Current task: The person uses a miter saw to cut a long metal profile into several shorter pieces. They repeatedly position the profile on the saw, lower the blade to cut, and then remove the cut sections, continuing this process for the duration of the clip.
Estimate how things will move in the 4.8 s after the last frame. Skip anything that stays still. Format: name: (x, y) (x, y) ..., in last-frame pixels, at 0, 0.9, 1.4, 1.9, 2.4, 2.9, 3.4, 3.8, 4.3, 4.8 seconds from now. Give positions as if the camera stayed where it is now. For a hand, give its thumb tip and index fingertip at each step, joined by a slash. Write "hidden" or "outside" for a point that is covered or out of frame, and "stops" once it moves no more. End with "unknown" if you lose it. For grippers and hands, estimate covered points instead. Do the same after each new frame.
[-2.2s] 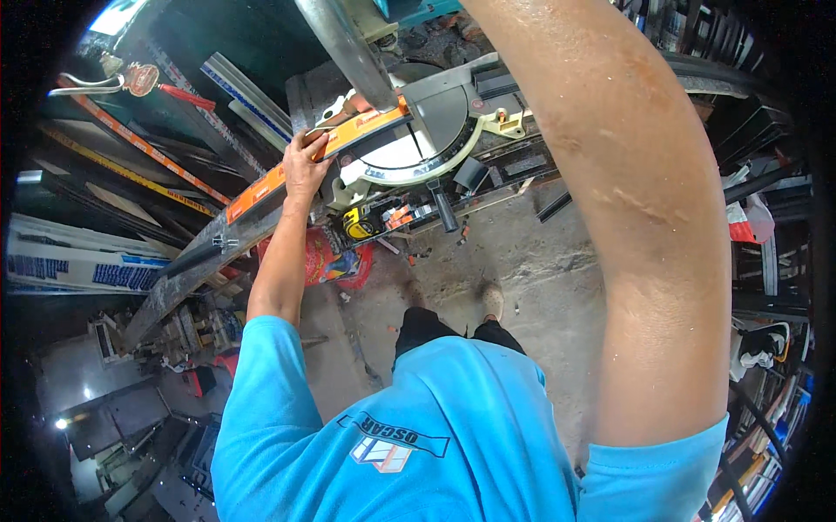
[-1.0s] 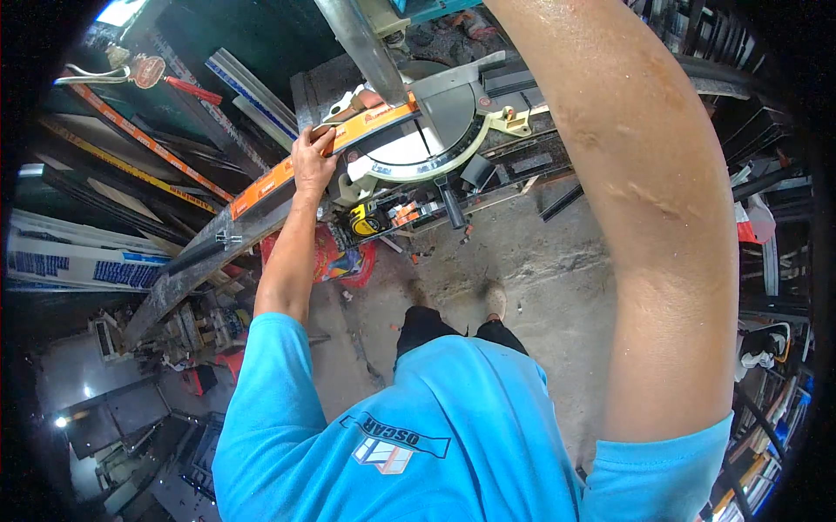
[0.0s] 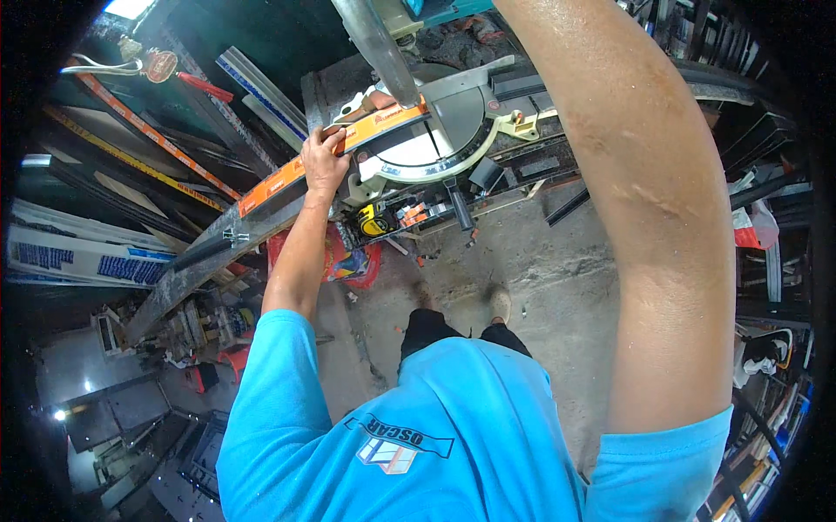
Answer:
miter saw head with teal handle: (389, 34) (406, 34) (418, 29) (413, 54) (416, 58) (412, 58) (413, 58) (413, 59) (414, 60) (408, 44)
left hand: (348, 153)/(344, 131) (354, 149)/(352, 125) (355, 148)/(358, 124) stops
right hand: outside outside outside outside outside/(465, 22) stops

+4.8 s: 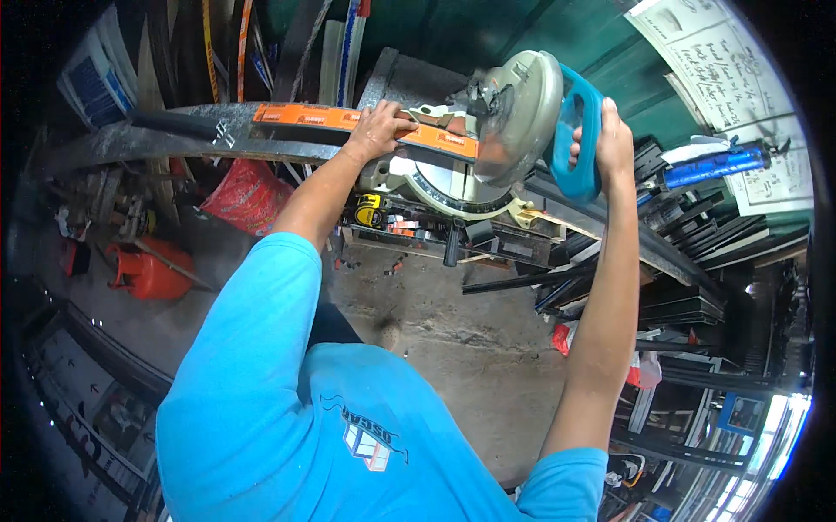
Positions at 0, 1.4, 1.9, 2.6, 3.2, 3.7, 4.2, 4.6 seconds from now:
dark metal profile with orange tape: (368, 128) (378, 220) (430, 262) (417, 269) (446, 275) (456, 280) stops
miter saw head with teal handle: (532, 117) (538, 110) (538, 103) (538, 102) (541, 97) stops
left hand: (395, 138)/(415, 125) (384, 195)/(377, 188) (438, 228)/(433, 230) (434, 228)/(426, 235) (460, 236)/(450, 251) (466, 241)/(455, 257) (470, 243)/(456, 244) (467, 239)/(452, 252)
right hand: (610, 99)/(582, 119) (534, 109)/(542, 85) (540, 114)/(544, 75) (535, 123)/(538, 83) (542, 98)/(604, 32) (547, 86)/(607, 58) (545, 87)/(602, 59) (546, 86)/(600, 59)

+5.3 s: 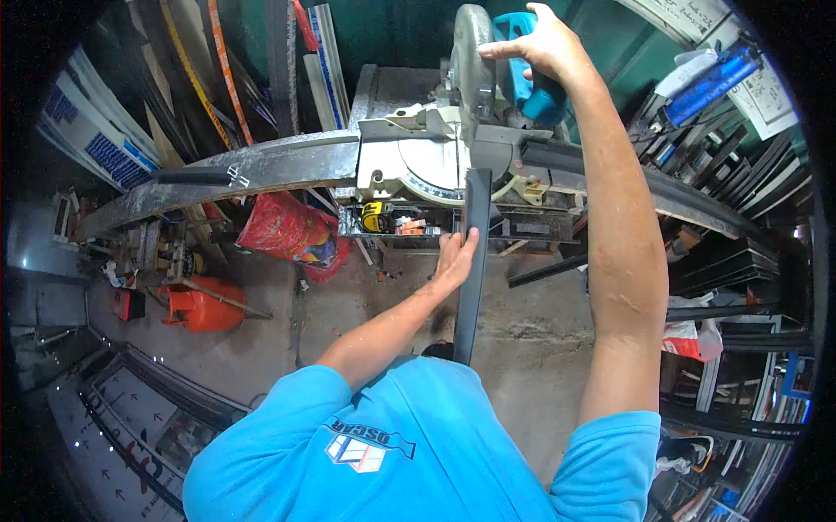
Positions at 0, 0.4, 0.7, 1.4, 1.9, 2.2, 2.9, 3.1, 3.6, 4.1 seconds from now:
dark metal profile with orange tape: (473, 265) (465, 263) (470, 265) (472, 266) (472, 267) (471, 264) (444, 261) (442, 260) (413, 238) (423, 251)
miter saw head with teal handle: (490, 68) (493, 71) (491, 70) (494, 65) (492, 70) (490, 69) (492, 61) (497, 59) (501, 51) (502, 51)
left hand: (474, 228)/(467, 251) (467, 224)/(461, 243) (473, 228)/(465, 247) (477, 238)/(466, 247) (475, 235)/(468, 247) (472, 231)/(464, 248) (436, 227)/(441, 242) (434, 224)/(442, 236) (395, 212)/(411, 228) (389, 222)/(418, 223)
right hand: (486, 48)/(532, 9) (487, 60)/(532, 15) (483, 56)/(531, 15) (486, 47)/(532, 7) (492, 58)/(535, 17) (484, 55)/(530, 12) (492, 34)/outside (497, 34)/(532, 1) (495, 24)/outside (499, 29)/(527, 13)

